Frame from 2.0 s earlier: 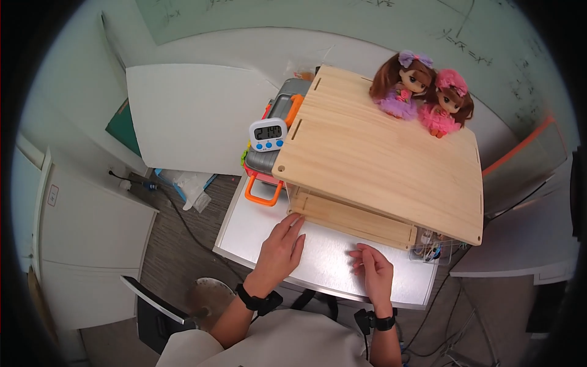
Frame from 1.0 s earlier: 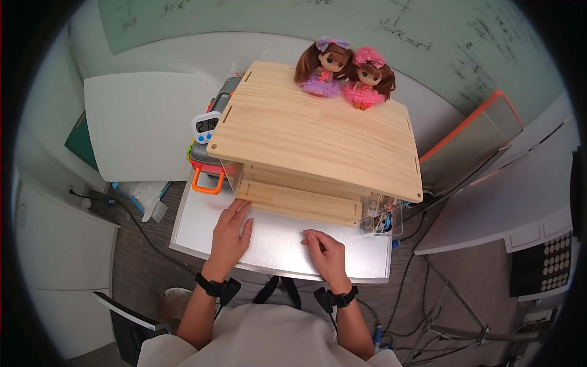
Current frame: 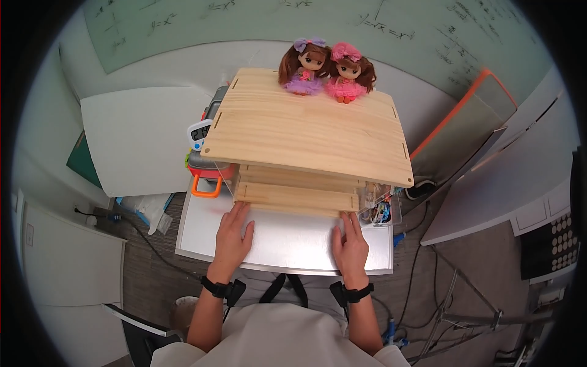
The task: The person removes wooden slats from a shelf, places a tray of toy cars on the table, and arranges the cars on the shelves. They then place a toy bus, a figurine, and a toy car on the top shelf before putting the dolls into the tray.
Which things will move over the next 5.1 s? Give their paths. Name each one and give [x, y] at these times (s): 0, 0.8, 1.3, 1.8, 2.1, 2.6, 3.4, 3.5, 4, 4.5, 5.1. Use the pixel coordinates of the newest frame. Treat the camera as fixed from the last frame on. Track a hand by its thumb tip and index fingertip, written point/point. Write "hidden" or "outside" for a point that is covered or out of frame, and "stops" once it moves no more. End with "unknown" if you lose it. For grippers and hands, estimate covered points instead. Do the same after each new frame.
left hand: [250, 224]/[247, 205] [252, 225]/[248, 204] [251, 225]/[249, 206] [253, 224]/[250, 204] [253, 224]/[248, 203] [253, 225]/[249, 203] [252, 226]/[250, 208] [252, 226]/[250, 208] [252, 225]/[250, 208] [245, 230]/[245, 219] [256, 205]/[252, 187]

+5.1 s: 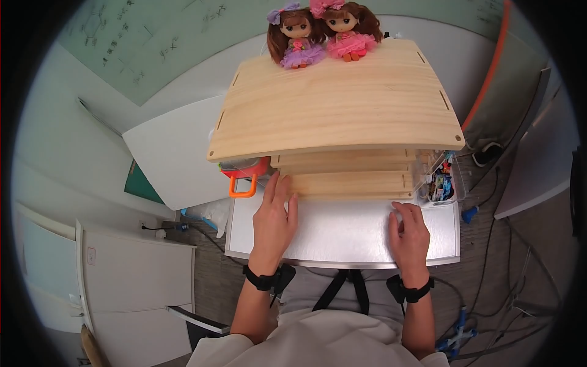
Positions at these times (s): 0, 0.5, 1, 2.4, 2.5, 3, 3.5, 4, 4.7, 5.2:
right hand: [393, 217]/[396, 205] [394, 216]/[399, 199] [394, 215]/[401, 197] [393, 215]/[404, 194] [393, 215]/[404, 194] [394, 215]/[403, 196] [392, 218]/[394, 213] [390, 214]/[391, 207] stops

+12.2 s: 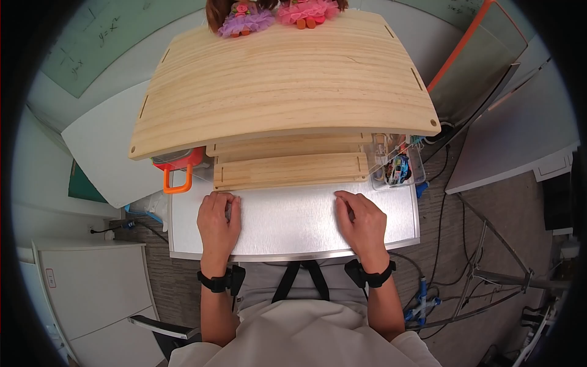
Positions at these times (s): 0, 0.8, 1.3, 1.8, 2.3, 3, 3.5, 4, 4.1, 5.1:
clear plastic tray of toy cars: [394, 159] [394, 159] [393, 152] [394, 171] [406, 252] [293, 231] [273, 225] [284, 229] [284, 228] [292, 229]
right hand: [340, 201]/[340, 195] [401, 195]/[399, 187] [409, 148]/[413, 128] [419, 171]/[419, 172] [438, 267]/[437, 263] [345, 214]/[343, 207] [353, 194]/[349, 186] [361, 210]/[352, 197] [360, 207]/[352, 194] [353, 214]/[352, 195]

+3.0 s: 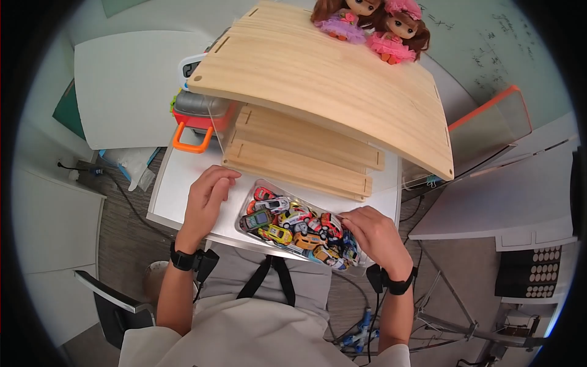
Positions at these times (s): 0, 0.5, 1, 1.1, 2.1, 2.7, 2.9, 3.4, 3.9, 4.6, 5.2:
clear plastic tray of toy cars: [301, 227] [286, 216] [289, 224] [289, 223] [294, 224] [305, 225] [312, 228] stops
red and white toy car: [331, 225] [331, 225] [331, 225] [331, 225] [331, 225] [331, 225] [331, 225] [325, 221] [279, 155] [262, 154] [277, 158]
left hand: [229, 183]/[237, 177] [225, 177]/[235, 170] [223, 174]/[233, 182] [225, 173]/[234, 183] [221, 169]/[232, 181] [252, 198]/[256, 189] [306, 228]/[322, 211] [315, 228]/[333, 212] [273, 164]/[288, 146] [257, 163]/[270, 146] [273, 180]/[282, 162]
right hand: [348, 224]/[346, 218] [359, 209]/[356, 201] [356, 225]/[350, 212] [357, 223]/[351, 210] [349, 227]/[352, 211] stops

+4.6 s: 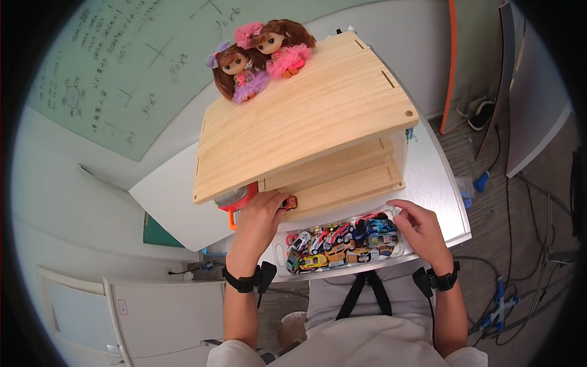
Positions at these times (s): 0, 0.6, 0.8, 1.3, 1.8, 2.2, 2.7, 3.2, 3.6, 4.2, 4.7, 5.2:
orange toy car: [336, 254] [336, 254] [336, 254] [336, 254] [335, 253] [332, 253] [310, 209] [310, 197] stops
left hand: [283, 212]/[285, 196] [290, 222]/[287, 206] [317, 244]/[318, 231] [332, 250]/[339, 235] [334, 264]/[325, 249] [331, 261]/[328, 246] [304, 220]/[302, 202] [305, 207]/[300, 190] [306, 207]/[304, 191] [307, 205]/[305, 190] [325, 236]/[327, 222] [333, 244]/[336, 227]

